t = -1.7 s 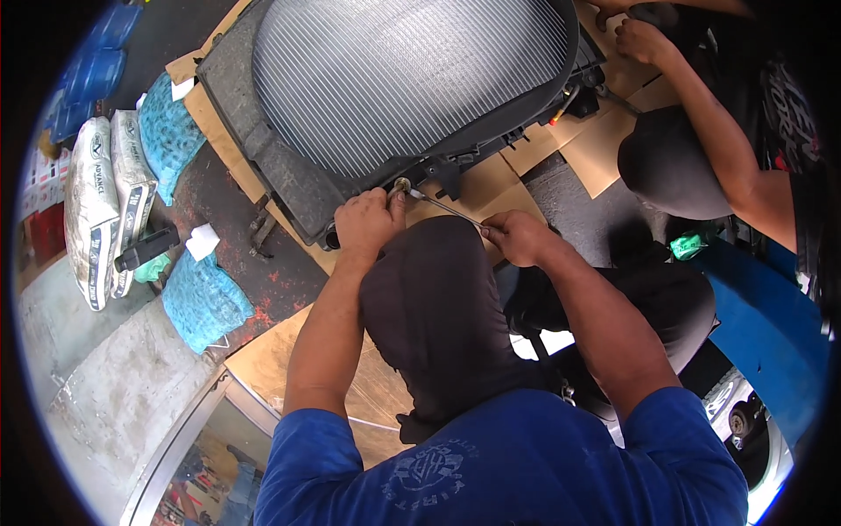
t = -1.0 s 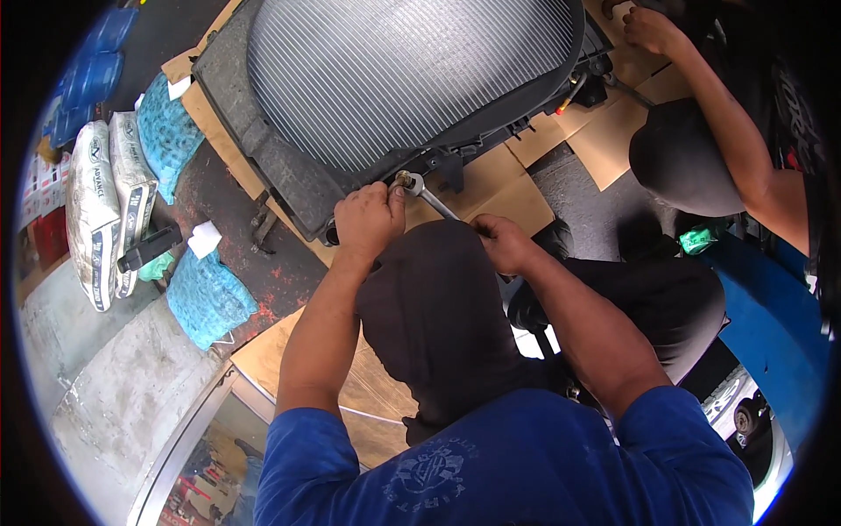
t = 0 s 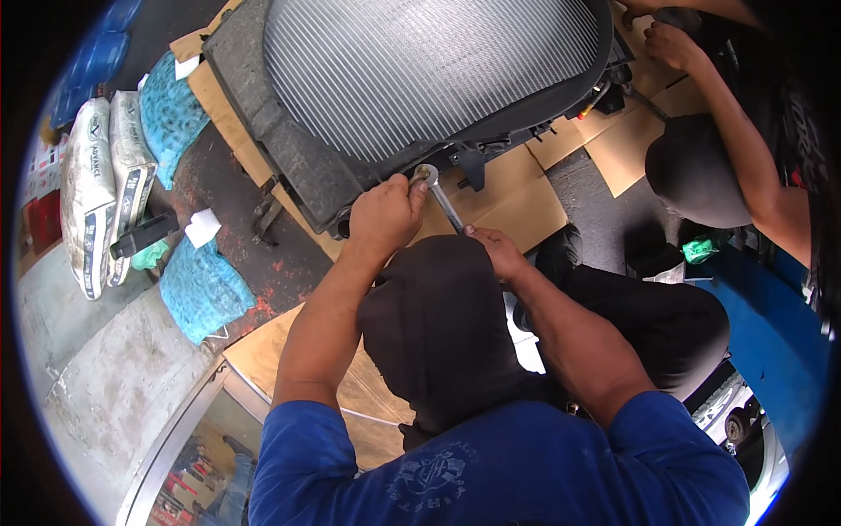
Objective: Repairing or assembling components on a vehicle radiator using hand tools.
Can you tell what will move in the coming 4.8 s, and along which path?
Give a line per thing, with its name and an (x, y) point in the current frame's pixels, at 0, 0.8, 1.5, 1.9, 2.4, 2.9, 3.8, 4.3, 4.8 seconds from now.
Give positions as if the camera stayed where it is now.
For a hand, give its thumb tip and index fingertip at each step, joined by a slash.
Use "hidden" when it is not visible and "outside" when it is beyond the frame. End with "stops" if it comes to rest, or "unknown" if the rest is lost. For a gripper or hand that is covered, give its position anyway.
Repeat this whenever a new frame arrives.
right hand: (463, 224)/(455, 243) (457, 225)/(453, 257) (456, 222)/(449, 251) (480, 230)/(482, 242) (481, 221)/(490, 220) (478, 222)/(485, 225) (477, 228)/(489, 243) (476, 229)/(487, 244) (473, 242)/(483, 244)

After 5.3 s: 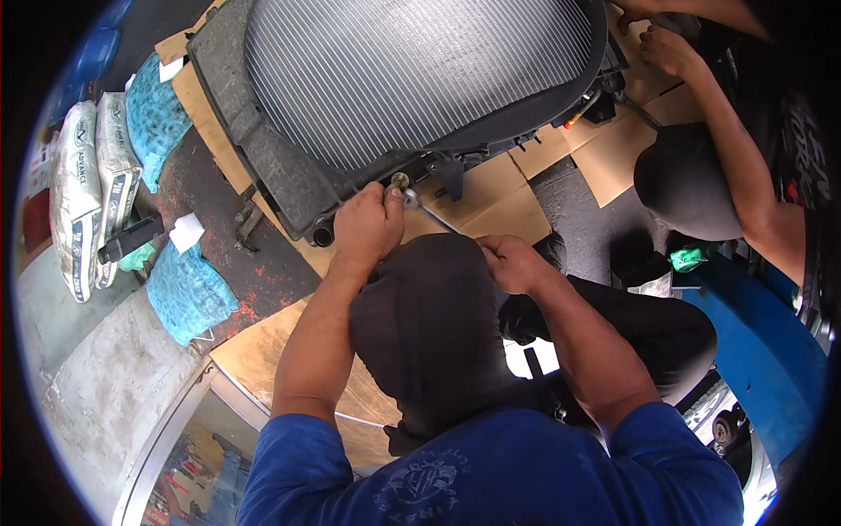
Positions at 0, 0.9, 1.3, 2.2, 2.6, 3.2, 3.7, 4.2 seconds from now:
silver open-end wrench: (448, 226) (427, 233) (417, 224) (414, 224) (477, 235) (569, 195) (608, 140) (593, 147)
left hand: (394, 189)/(381, 204) (414, 208)/(380, 205) (406, 191)/(383, 202) (397, 177)/(379, 197) (387, 186)/(374, 193) (342, 186)/(335, 183) (273, 265)/(273, 263) (242, 218)/(241, 210)
right hand: (477, 251)/(473, 249) (435, 267)/(432, 258) (430, 243)/(420, 268) (423, 245)/(417, 273) (473, 255)/(474, 271) (551, 205)/(551, 205) (589, 155)/(595, 143) (575, 166)/(588, 158)

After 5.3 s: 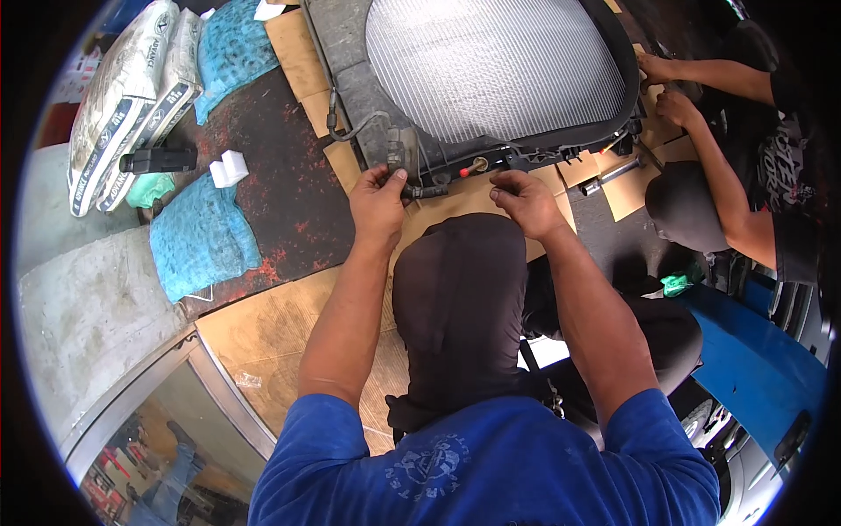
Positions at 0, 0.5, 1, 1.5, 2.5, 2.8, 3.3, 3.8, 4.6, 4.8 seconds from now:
bent metal pipe and hose assembly: (396, 151) (391, 153) (314, 148) (330, 179) stops
left hand: (402, 170)/(396, 166) (397, 166)/(388, 164) (313, 164)/(311, 162) (335, 193)/(329, 192) (315, 224)/(309, 225) (280, 251)/(278, 251) (326, 132)/(318, 135) (317, 95)/(321, 99) (331, 110)/(333, 117) (331, 114)/(334, 119)
right hand: (494, 192)/(494, 182) (471, 195)/(467, 182) (448, 200)/(445, 178) (547, 205)/(549, 201) (620, 131)/(638, 116) (591, 97)/(598, 84) (566, 135)/(568, 119) (502, 96)/(499, 78) outside outside

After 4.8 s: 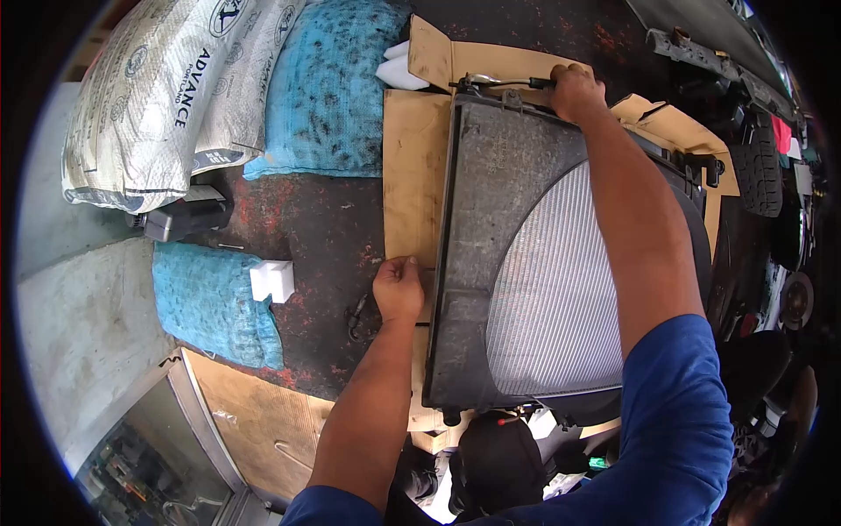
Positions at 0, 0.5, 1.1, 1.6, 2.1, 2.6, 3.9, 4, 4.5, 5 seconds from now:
black-handled ratchet wrench: (518, 83) (524, 52) (633, 221) (579, 494) (495, 425) (467, 409) (477, 405) (477, 404) (448, 403) (434, 390)
left hand: (410, 258)/(408, 261) (409, 254)/(409, 257) (409, 237)/(404, 237) (408, 283)/(405, 273) (470, 387)/(469, 367) (489, 400)/(487, 384) (481, 392)/(480, 375) (483, 395)/(480, 377) (492, 396)/(475, 392) (470, 406)/(469, 384)
right hand: (554, 89)/(557, 76) (549, 59)/(561, 47) (635, 255)/(621, 216) (594, 500)/(590, 487) (494, 428)/(493, 425) (476, 411)/(473, 406) (488, 409)/(492, 384) (484, 409)/(489, 388) (479, 431)/(488, 413) (570, 410)/(581, 390)

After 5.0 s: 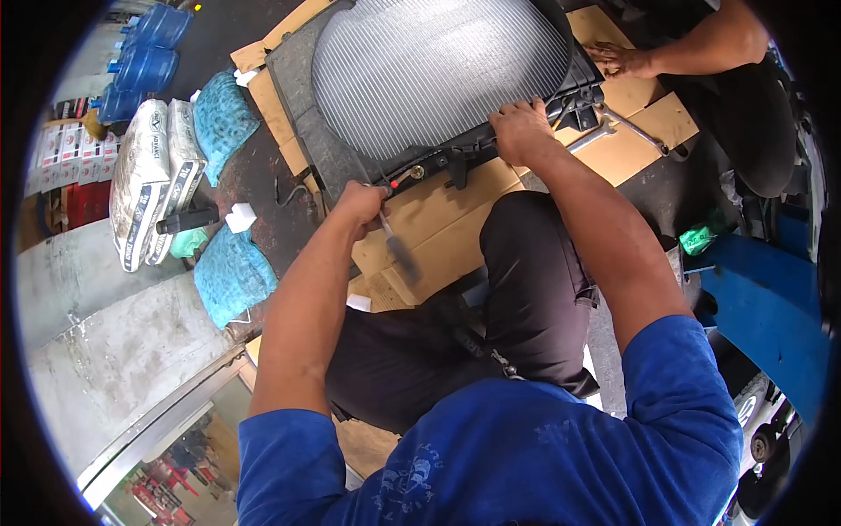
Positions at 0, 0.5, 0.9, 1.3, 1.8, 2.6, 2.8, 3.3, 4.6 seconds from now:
black-handled ratchet wrench: (390, 234) (377, 242) (366, 248) (388, 233) (388, 233) (389, 233) (389, 233) (390, 227) (389, 218)
left hand: (380, 200)/(373, 187) (370, 205)/(364, 189) (366, 202)/(354, 189) (366, 196)/(355, 188) (376, 203)/(368, 188) (374, 198)/(366, 180) (376, 194)/(367, 187) (381, 187)/(385, 188) (358, 232)/(362, 229)
right hand: (509, 145)/(497, 120) (506, 142)/(496, 121) (500, 136)/(492, 119) (491, 133)/(491, 114) (499, 132)/(497, 116) (502, 131)/(497, 114) (502, 134)/(498, 114) (402, 183)/(394, 157) (379, 196)/(380, 188)

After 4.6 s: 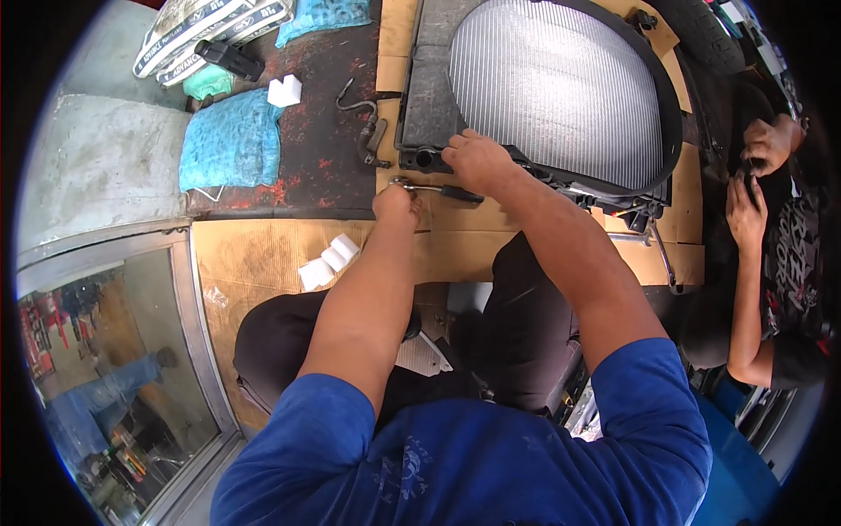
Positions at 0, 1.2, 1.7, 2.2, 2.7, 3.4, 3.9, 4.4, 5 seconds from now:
silver metal mounting bracket: hidden (689, 201) (689, 201) (689, 201) (689, 201) (689, 201) (689, 201) (667, 204) (579, 146)
small dark metal bracket: hidden hidden (467, 154) hidden hidden hidden hidden hidden (523, 210)
left hand: (399, 182)/(401, 181) (472, 170)/(459, 162) (464, 167)/(455, 164) (463, 165)/(456, 164) (443, 169)/(438, 172) (432, 196)/(429, 198) (448, 173)/(432, 171) (656, 212)/(655, 187) (573, 158)/(573, 144)
right hand: (453, 166)/(457, 159) (462, 168)/(458, 159) (476, 156)/(474, 144) (495, 170)/(499, 163) (502, 180)/(500, 167) (502, 181)/(491, 155) (497, 190)/(489, 152) (498, 185)/(499, 154) (516, 184)/(514, 171)

